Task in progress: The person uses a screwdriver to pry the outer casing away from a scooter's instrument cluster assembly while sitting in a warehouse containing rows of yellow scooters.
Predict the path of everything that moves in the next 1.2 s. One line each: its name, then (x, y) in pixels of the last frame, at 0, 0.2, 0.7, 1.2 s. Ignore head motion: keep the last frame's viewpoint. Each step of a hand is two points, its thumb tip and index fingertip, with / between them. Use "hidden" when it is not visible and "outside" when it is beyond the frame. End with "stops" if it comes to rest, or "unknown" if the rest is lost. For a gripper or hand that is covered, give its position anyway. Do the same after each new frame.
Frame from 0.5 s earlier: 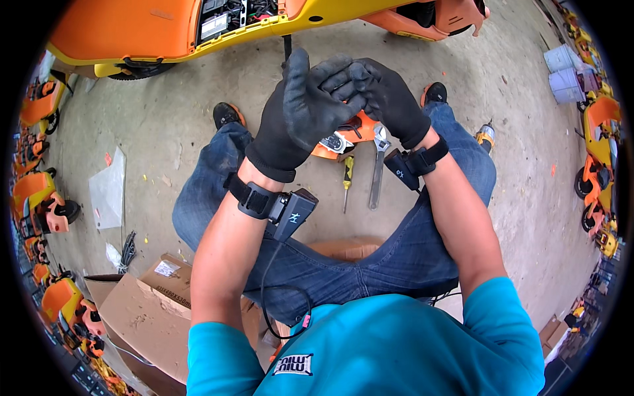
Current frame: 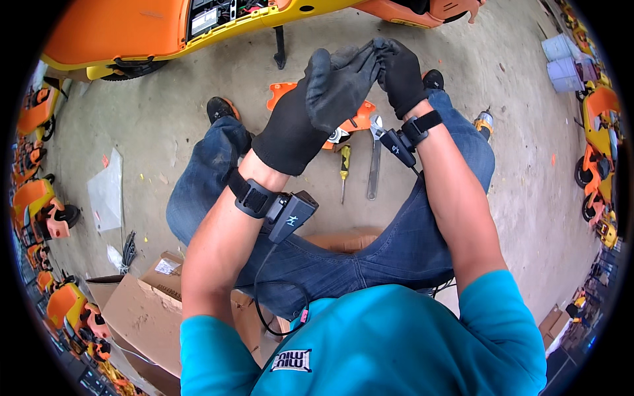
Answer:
black and gray work glove: (317, 107) (317, 112) (383, 66) (363, 69)
left hand: (348, 98)/(362, 66) (355, 99)/(366, 69) (282, 93)/(285, 83) (347, 115)/(346, 95)
right hand: (377, 54)/(368, 50) (378, 51)/(374, 50) (412, 52)/(405, 49) (416, 38)/(395, 22)

